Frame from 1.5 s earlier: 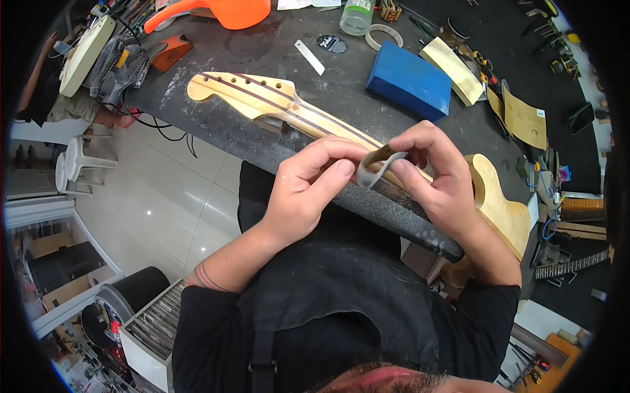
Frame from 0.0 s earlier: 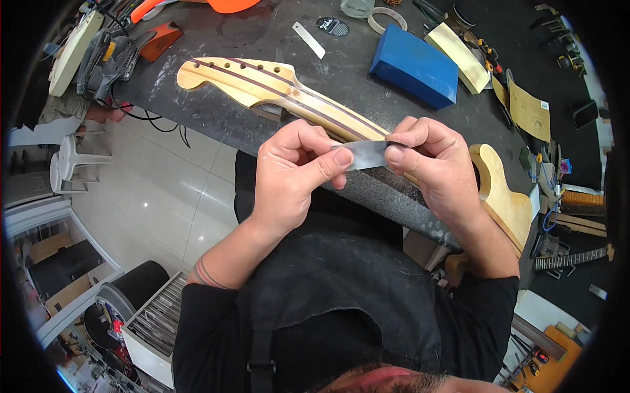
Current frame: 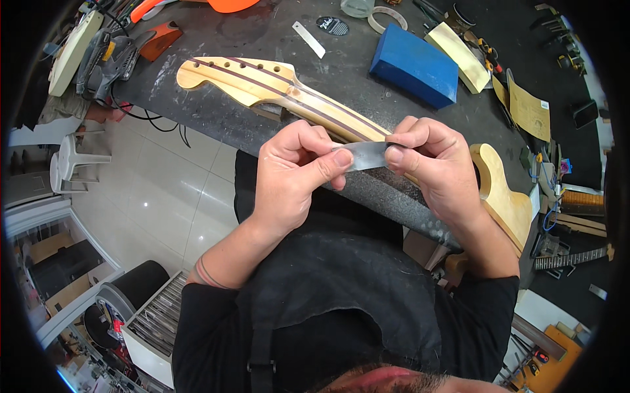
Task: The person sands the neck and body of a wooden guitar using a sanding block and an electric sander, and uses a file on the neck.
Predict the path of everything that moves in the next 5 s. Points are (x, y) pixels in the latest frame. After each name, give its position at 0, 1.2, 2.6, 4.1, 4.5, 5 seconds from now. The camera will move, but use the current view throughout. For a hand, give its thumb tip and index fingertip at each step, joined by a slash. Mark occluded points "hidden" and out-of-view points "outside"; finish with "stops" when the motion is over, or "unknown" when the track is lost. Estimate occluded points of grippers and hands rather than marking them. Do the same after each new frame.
small grey sandpaper piece: (365, 155) (319, 97) (448, 113) stops
grey electric palm sander: (108, 61) (108, 61) (118, 60) (197, 224) (248, 243) (255, 250)
left hand: (344, 155)/(331, 155) (227, 100)/(218, 97) (105, 36)/(89, 32) (217, 255)/(141, 256) (275, 281)/(217, 262) (220, 217)/(225, 212)
right hand: (389, 154)/(391, 146) (329, 127)/(314, 105) (461, 99)/(456, 89) (259, 208)/(240, 176) (279, 218)/(264, 197) (265, 221)/(245, 211)

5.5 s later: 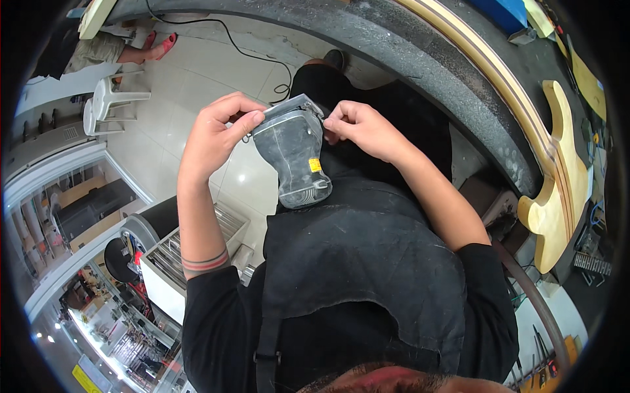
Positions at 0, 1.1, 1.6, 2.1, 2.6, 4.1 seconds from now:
left hand: (261, 115)/(264, 115) (262, 115)/(262, 108) (254, 116)/(259, 106) (250, 130)/(259, 120) (247, 129)/(252, 118) (264, 97)/(280, 105)
right hand: (326, 122)/(328, 128) (301, 100)/(299, 94) (305, 97)/(302, 93) (305, 107)/(300, 101) (301, 105)/(303, 100) (316, 111)/(316, 100)

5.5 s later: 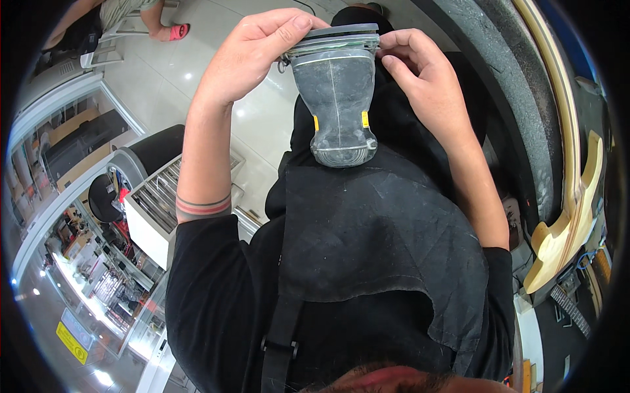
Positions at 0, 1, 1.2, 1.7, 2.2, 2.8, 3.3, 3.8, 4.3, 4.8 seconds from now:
grey electric palm sander: (338, 98) (343, 91) (341, 88) (363, 84) (407, 80) (393, 89) (397, 85) (414, 90) (422, 110) (431, 145)
yellow and black screwdriver: hidden hidden hidden hidden hidden hidden hidden hidden (509, 141) (434, 44)
left hand: (309, 20)/(327, 32) (311, 29)/(320, 25) (306, 33)/(308, 33) (322, 13)/(329, 11) (359, 23)/(375, 30) (362, 49)/(369, 48) (371, 48)/(375, 44) (381, 54)/(381, 47) (405, 65)/(412, 63) (412, 61)/(423, 53)
right hand: (388, 58)/(382, 44) (383, 55)/(387, 42) (375, 64)/(385, 50) (349, 168)/(405, 78) (403, 148)/(439, 114) unknown

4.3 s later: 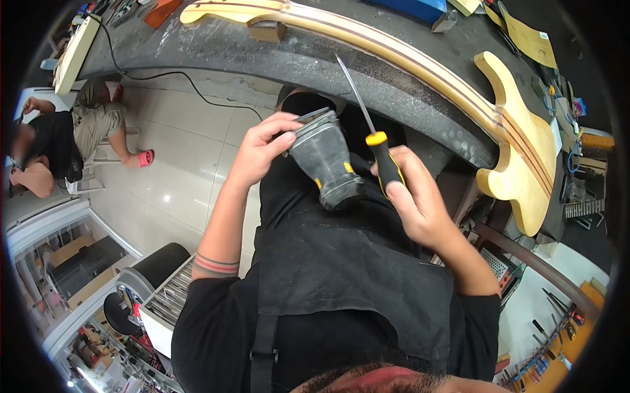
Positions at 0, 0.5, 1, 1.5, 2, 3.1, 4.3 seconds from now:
grey electric palm sander: (324, 159) (329, 182) (330, 170) (353, 165) (343, 166) (377, 155) (370, 183)
yellow and black screwdriver: (376, 140) (289, 115) (255, 159) (301, 151) (283, 141) (306, 115) (313, 101)
left hand: (293, 136)/(301, 130) (286, 134)/(292, 123) (264, 168)/(259, 146) (326, 160)/(310, 144) (306, 140)/(294, 138) (307, 127)/(319, 111) (282, 106)/(321, 98)
right hand: (386, 187)/(383, 169) (310, 151)/(311, 138) (319, 150)/(323, 128) (349, 187)/(384, 131) (344, 215)/(370, 170) (398, 143)/(404, 120) (405, 154)/(402, 156)

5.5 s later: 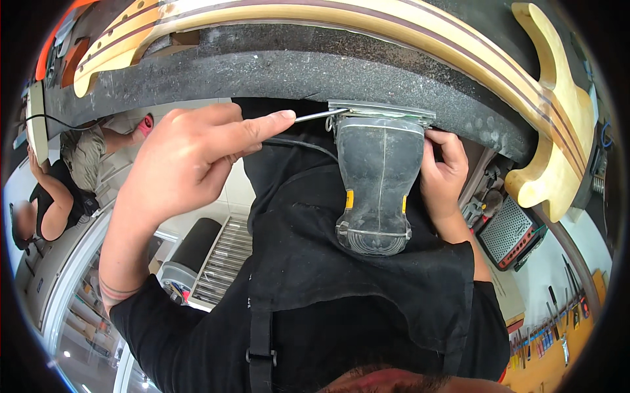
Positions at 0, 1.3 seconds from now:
left hand: (225, 143)/(291, 112) (215, 153)/(283, 117)

